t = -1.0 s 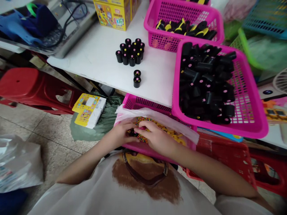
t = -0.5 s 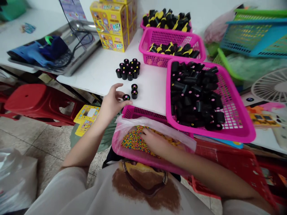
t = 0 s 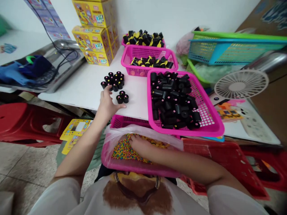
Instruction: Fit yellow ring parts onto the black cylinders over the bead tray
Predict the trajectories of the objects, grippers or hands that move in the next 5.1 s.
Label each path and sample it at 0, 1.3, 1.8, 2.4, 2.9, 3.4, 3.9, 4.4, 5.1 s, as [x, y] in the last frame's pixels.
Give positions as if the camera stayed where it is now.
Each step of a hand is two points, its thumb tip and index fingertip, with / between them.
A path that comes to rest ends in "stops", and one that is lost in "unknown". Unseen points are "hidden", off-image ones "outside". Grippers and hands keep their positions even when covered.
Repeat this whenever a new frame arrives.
black cylinder with yellow dot: hidden [121, 148] [121, 148] [112, 113] [116, 108] [118, 104] stops
black cylinder with pink dot: hidden hidden hidden hidden hidden [147, 116] [123, 148] [121, 146] [116, 100]
left hand: [125, 104]/[115, 86] [135, 147]/[138, 140] [126, 151]/[129, 141] [118, 117]/[114, 110] [146, 95]/[142, 88] [145, 120]/[147, 115] [126, 151]/[127, 145] [123, 150]/[122, 144] [124, 106]/[113, 92]
right hand: [134, 144]/[132, 146] [135, 151]/[129, 150] [129, 150]/[122, 148] [136, 147]/[134, 148] [125, 152]/[123, 153] [131, 153]/[124, 150] [131, 147]/[124, 144] [140, 148]/[136, 151] [125, 152]/[124, 154]

